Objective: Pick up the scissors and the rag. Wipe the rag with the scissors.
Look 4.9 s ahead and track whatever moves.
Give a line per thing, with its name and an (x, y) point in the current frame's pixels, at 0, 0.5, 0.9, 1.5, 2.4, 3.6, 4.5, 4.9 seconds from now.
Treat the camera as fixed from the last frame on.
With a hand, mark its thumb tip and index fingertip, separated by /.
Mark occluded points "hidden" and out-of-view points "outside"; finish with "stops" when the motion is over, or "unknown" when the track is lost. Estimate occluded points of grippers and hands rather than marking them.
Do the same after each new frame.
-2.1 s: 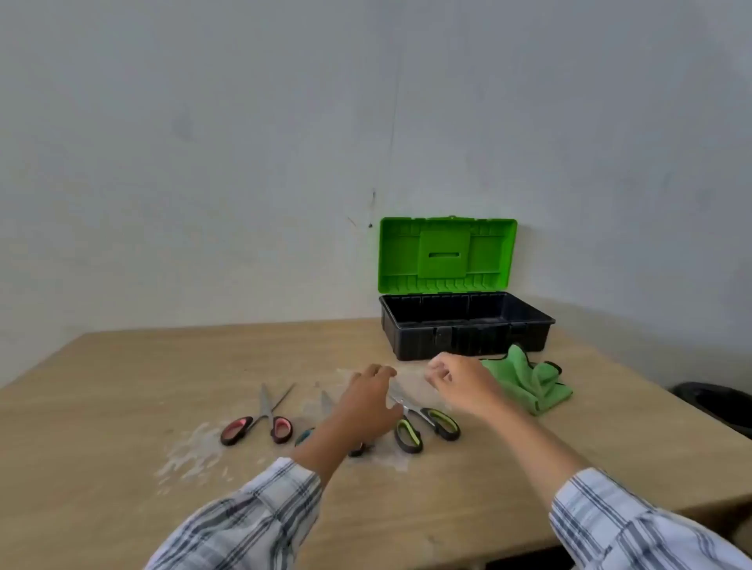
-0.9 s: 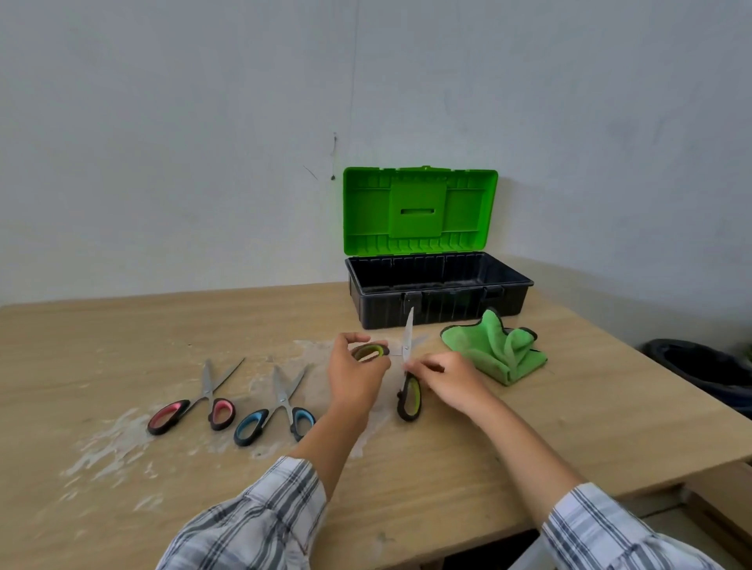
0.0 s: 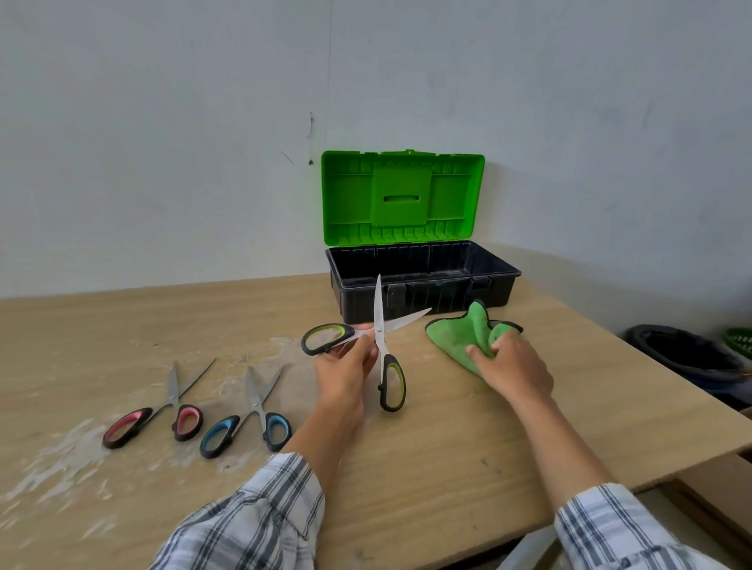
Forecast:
black and yellow-green scissors: (376, 337) (366, 320) (301, 265) (193, 206) (205, 223) (201, 229) (206, 230) (211, 232)
green rag with black trim: (470, 337) (457, 324) (382, 318) (239, 264) (284, 274) (290, 275) (271, 282) (274, 286)
left hand: (374, 337)/(366, 340) (367, 319)/(366, 315) (303, 263)/(301, 260) (191, 206)/(197, 201) (195, 221)/(208, 218) (193, 224)/(207, 220) (204, 223)/(211, 219) (218, 235)/(213, 223)
right hand: (470, 345)/(494, 351) (460, 318)/(466, 316) (401, 235)/(403, 248) (279, 198)/(275, 197) (308, 214)/(301, 210) (313, 219)/(327, 219) (272, 238)/(271, 232) (275, 237)/(278, 232)

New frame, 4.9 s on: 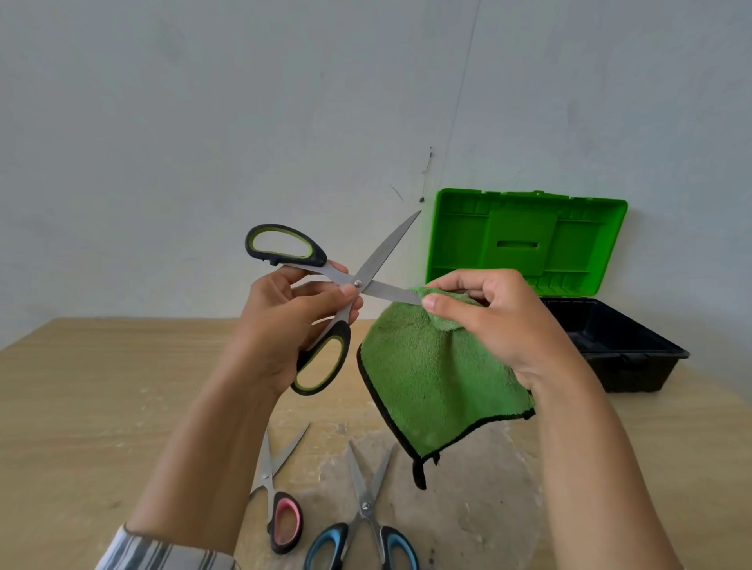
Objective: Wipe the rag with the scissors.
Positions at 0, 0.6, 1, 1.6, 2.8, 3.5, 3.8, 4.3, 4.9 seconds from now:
black and yellow-green scissors: (354, 288) (342, 286) (346, 282) (352, 281) (371, 288) (372, 290) (369, 288) (370, 281) (383, 283)
green rag with black trim: (437, 373) (452, 333) (416, 350) (420, 362) (430, 362) (463, 368) (478, 326) (416, 325) (424, 334)
left hand: (356, 290)/(349, 273) (341, 287)/(334, 268) (349, 287)/(340, 270) (356, 283)/(343, 267) (375, 290)/(363, 270) (375, 291)/(365, 275) (371, 287)/(359, 271) (374, 281)/(359, 263) (389, 283)/(376, 265)
right hand: (419, 296)/(421, 289) (462, 265)/(458, 262) (415, 272)/(395, 271) (401, 274)/(403, 275) (405, 291)/(399, 279) (440, 304)/(433, 300) (478, 265)/(472, 264) (403, 284)/(402, 281) (395, 287)/(407, 291)

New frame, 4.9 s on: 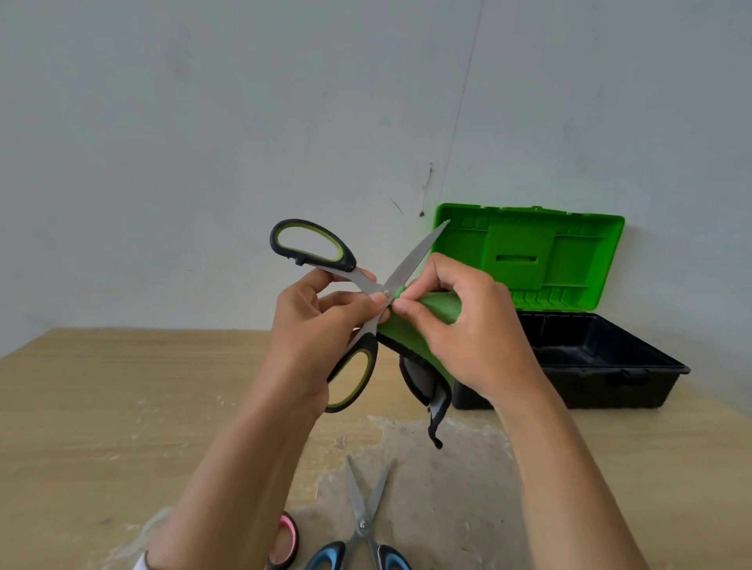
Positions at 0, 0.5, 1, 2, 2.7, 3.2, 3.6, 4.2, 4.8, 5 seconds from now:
black and yellow-green scissors: (383, 295) (378, 294) (387, 294) (364, 287) (369, 290) (364, 286) (364, 291) (340, 280) (373, 331) (371, 335)
green rag with black trim: (423, 347) (419, 347) (425, 345) (451, 365) (422, 312) (419, 296) (409, 290) (456, 345) (478, 337) (474, 357)
left hand: (389, 295)/(376, 277) (384, 293)/(369, 276) (394, 294)/(379, 278) (367, 285)/(356, 266) (370, 291)/(358, 277) (364, 285)/(353, 272) (365, 291)/(354, 279) (340, 280)/(327, 264) (373, 328)/(362, 318) (375, 331)/(359, 324)
right hand: (394, 299)/(406, 303) (403, 299)/(400, 298) (403, 299)/(429, 289) (429, 309)/(455, 297) (393, 289)/(386, 274) (400, 295)/(392, 275) (389, 301)/(383, 288) (439, 308)/(432, 293) (495, 268)/(483, 256) (465, 288)/(450, 279)

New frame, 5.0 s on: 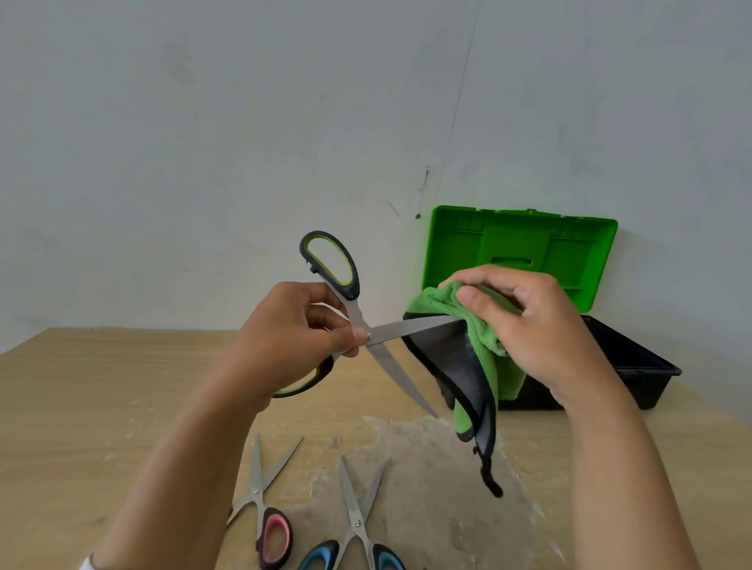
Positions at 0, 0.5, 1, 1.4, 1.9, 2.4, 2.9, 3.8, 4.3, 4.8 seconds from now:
black and yellow-green scissors: (365, 335) (362, 342) (360, 341) (364, 340) (340, 310) (358, 304) (358, 307) (360, 301) (358, 299) (357, 325)
green rag with black trim: (468, 356) (446, 374) (454, 404) (452, 384) (509, 330) (430, 316) (442, 344) (414, 354) (415, 358) (479, 354)
left hand: (370, 331)/(354, 323) (362, 336)/(353, 324) (360, 334)/(351, 321) (366, 334)/(357, 319) (344, 305)/(328, 290) (361, 300)/(341, 285) (365, 300)/(341, 286) (362, 294)/(344, 280) (359, 295)/(345, 282) (358, 321)/(345, 319)
right hand: (459, 288)/(444, 280) (451, 300)/(441, 305) (433, 327)/(422, 332) (428, 336)/(422, 327) (513, 279)/(514, 265) (422, 279)/(428, 269) (445, 270)/(462, 242) (409, 288)/(408, 264) (403, 292)/(401, 267) (488, 279)/(483, 256)

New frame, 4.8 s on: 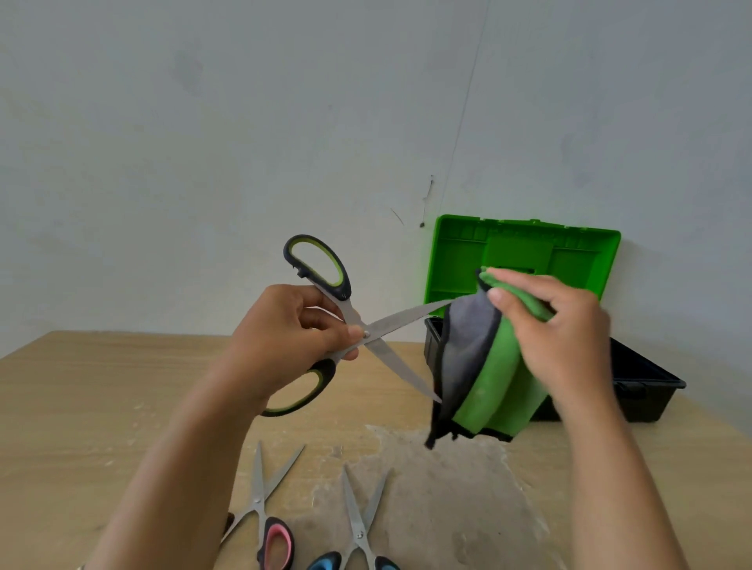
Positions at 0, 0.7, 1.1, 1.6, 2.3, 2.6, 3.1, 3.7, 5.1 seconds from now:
black and yellow-green scissors: (363, 334) (372, 353) (379, 353) (377, 354) (367, 352) (375, 359) (376, 358) (380, 353) (368, 296)
green rag with black trim: (484, 364) (450, 393) (446, 390) (465, 393) (436, 367) (435, 370) (433, 373) (449, 373) (438, 364)
left hand: (364, 330)/(351, 327) (373, 347)/(358, 335) (381, 348)/(369, 330) (382, 349)/(368, 333) (372, 350)/(364, 333) (379, 354)/(370, 336) (379, 354)/(372, 334) (384, 349)/(373, 328) (370, 291)/(347, 281)
right hand: (493, 289)/(489, 266) (409, 343)/(417, 341) (407, 355)/(424, 353) (435, 349)/(439, 340) (388, 348)/(391, 352) (383, 356)/(383, 331) (387, 354)/(381, 341) (401, 341)/(397, 338) (390, 306)/(390, 298)

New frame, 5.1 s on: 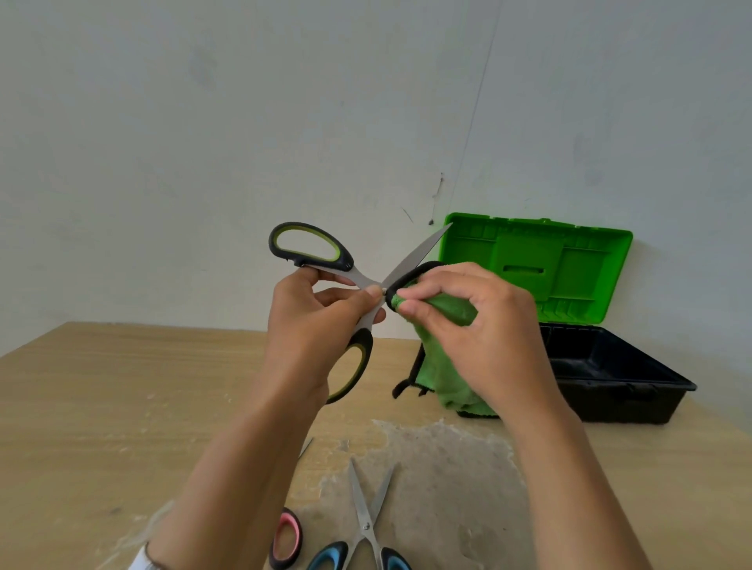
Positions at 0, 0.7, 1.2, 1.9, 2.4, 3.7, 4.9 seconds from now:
black and yellow-green scissors: (378, 290) (390, 293) (375, 287) (401, 280) (386, 296) (387, 315) (322, 290)
green rag with black trim: (448, 358) (445, 366) (459, 386) (480, 404) (474, 417) (465, 404) (527, 398)
left hand: (380, 286)/(358, 275) (393, 288)/(369, 285) (372, 278)/(350, 273) (366, 310)/(390, 266) (387, 299)/(393, 293) (390, 305)/(382, 287) (324, 285)/(321, 275)
right hand: (400, 301)/(400, 292) (408, 300)/(419, 305) (428, 305)/(443, 313) (472, 309)/(486, 315) (456, 316)/(469, 320) (433, 311)/(427, 324) (508, 305)/(498, 301)

